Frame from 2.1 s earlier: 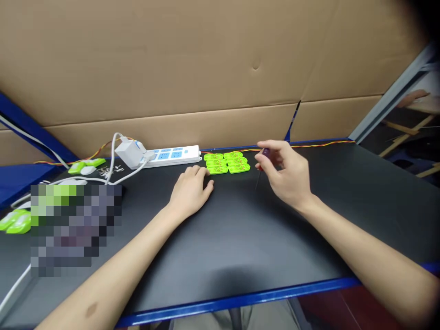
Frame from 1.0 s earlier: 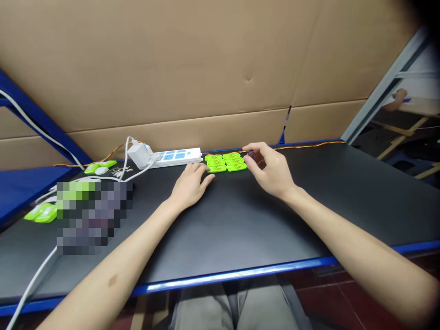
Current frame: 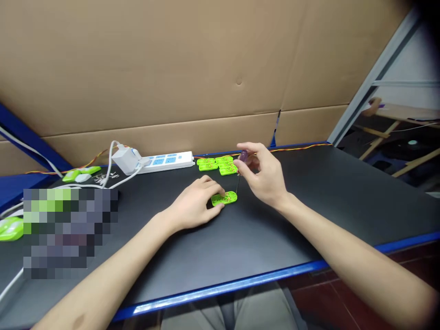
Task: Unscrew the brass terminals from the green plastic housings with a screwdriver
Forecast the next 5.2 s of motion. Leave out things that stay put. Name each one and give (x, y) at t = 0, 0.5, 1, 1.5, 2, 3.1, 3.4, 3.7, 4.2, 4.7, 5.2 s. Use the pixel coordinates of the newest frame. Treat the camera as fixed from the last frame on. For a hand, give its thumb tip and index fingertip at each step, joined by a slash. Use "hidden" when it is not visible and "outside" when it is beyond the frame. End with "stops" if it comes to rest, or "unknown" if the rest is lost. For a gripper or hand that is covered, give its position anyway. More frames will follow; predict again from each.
green plastic housing: (224, 198) (232, 204) stops
left hand: (221, 204)/(224, 198) (230, 210)/(233, 205) (231, 211)/(233, 205) (231, 211)/(232, 206) (231, 211)/(231, 206) (231, 212)/(229, 206) (232, 212)/(232, 204) stops
right hand: (237, 163)/(237, 148) (235, 166)/(235, 153) (234, 167)/(236, 160) (242, 161)/(234, 157) (241, 163)/(233, 157) (234, 168)/(232, 151) (237, 167)/(233, 156) (244, 162)/(235, 153) (239, 164)/(233, 155) (242, 162)/(234, 151) (246, 160)/(235, 153)

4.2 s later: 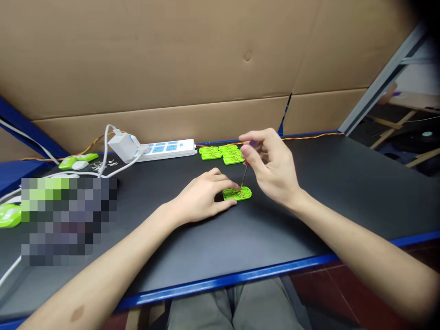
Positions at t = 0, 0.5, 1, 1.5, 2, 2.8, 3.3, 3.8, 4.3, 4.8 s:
screwdriver with red and purple handle: (247, 163) (245, 163) (250, 163) (246, 163) (249, 161) (251, 158) (248, 164) (250, 161) (248, 158) (257, 166)
left hand: (236, 201)/(239, 192) (236, 201)/(238, 193) (236, 201)/(239, 193) (236, 201)/(238, 193) (236, 201)/(239, 193) (236, 202)/(239, 196) (236, 203)/(238, 197) (238, 200)/(241, 197) (233, 192)/(236, 187) (239, 201)/(236, 192)
right hand: (247, 149)/(240, 140) (250, 147)/(242, 134) (256, 144)/(242, 137) (247, 149)/(241, 137) (252, 146)/(242, 132) (258, 144)/(249, 129) (249, 150)/(241, 137) (255, 146)/(248, 133) (254, 146)/(249, 132) (251, 150)/(242, 138)

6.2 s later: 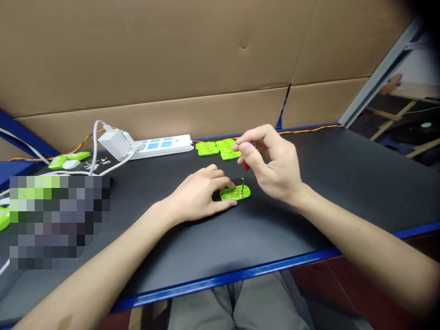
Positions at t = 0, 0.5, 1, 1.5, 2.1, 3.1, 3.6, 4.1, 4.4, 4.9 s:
right hand: (243, 149)/(239, 147) (238, 151)/(233, 143) (240, 149)/(231, 142) (236, 154)/(231, 150) (240, 152)/(232, 138) (246, 145)/(236, 136) (246, 149)/(235, 139) (254, 146)/(235, 137) (237, 155)/(230, 140) (250, 147)/(236, 134)

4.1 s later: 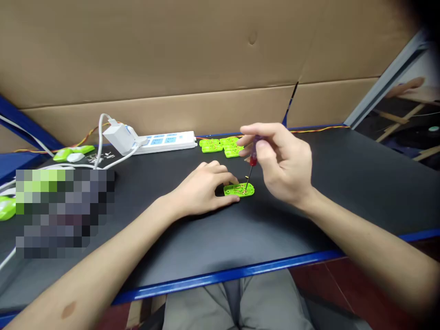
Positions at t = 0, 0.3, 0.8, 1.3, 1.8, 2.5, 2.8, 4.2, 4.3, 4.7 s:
right hand: (260, 143)/(242, 133) (243, 152)/(236, 136) (256, 144)/(243, 130) (260, 140)/(246, 134) (263, 139)/(247, 135) (252, 142)/(244, 129) (256, 139)/(249, 127) (254, 142)/(247, 130) stops

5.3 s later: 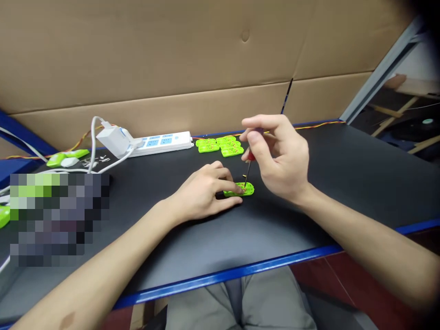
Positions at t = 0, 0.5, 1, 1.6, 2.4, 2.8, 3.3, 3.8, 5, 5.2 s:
screwdriver with red and purple handle: (251, 158) (251, 160) (251, 160) (247, 159) (253, 144) (254, 144) (253, 149) (250, 141) stops
green plastic housing: (239, 189) (239, 190) (238, 188) (237, 188) (235, 192) (235, 192) (235, 191) (218, 169) (219, 165) (219, 165)
left hand: (242, 201)/(244, 196) (242, 200)/(243, 196) (242, 200)/(243, 195) (241, 200)/(242, 194) (237, 175)/(236, 173) (242, 169)/(241, 171) (241, 199)/(232, 186) (220, 175)/(214, 167) (222, 171)/(215, 163) (222, 171)/(216, 163)
right hand: (251, 138)/(244, 127) (256, 138)/(240, 134) (254, 138)/(241, 136) (246, 142)/(236, 127) (255, 128)/(250, 121) (257, 128)/(252, 120) (257, 128)/(251, 123) (255, 125)/(260, 123) (259, 128)/(261, 132) (258, 129)/(260, 132)

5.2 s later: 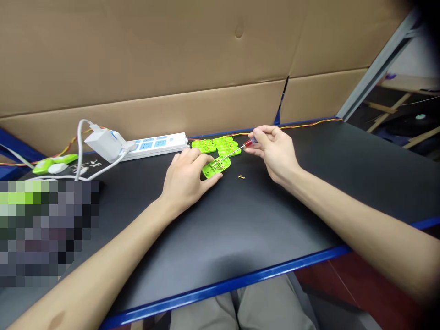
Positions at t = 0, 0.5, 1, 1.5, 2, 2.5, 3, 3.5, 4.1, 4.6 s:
green plastic housing: (216, 167) (216, 166) (216, 165) (215, 165) (217, 164) (217, 162) (220, 166) (206, 157) (162, 167) hidden
left hand: (219, 173)/(212, 164) (218, 172)/(212, 161) (218, 171)/(212, 160) (216, 171)/(212, 159) (218, 171)/(216, 156) (218, 170)/(219, 158) (222, 173)/(219, 157) (209, 164)/(202, 149) (169, 169)/(159, 167) (185, 160)/(191, 151)
right hand: (255, 128)/(257, 132) (256, 132)/(256, 135) (255, 130)/(256, 133) (256, 131)/(256, 135) (261, 118)/(262, 118) (253, 124)/(253, 127) (255, 124)/(255, 127) (250, 130)/(248, 130) (254, 130)/(242, 120) (248, 134)/(245, 122)

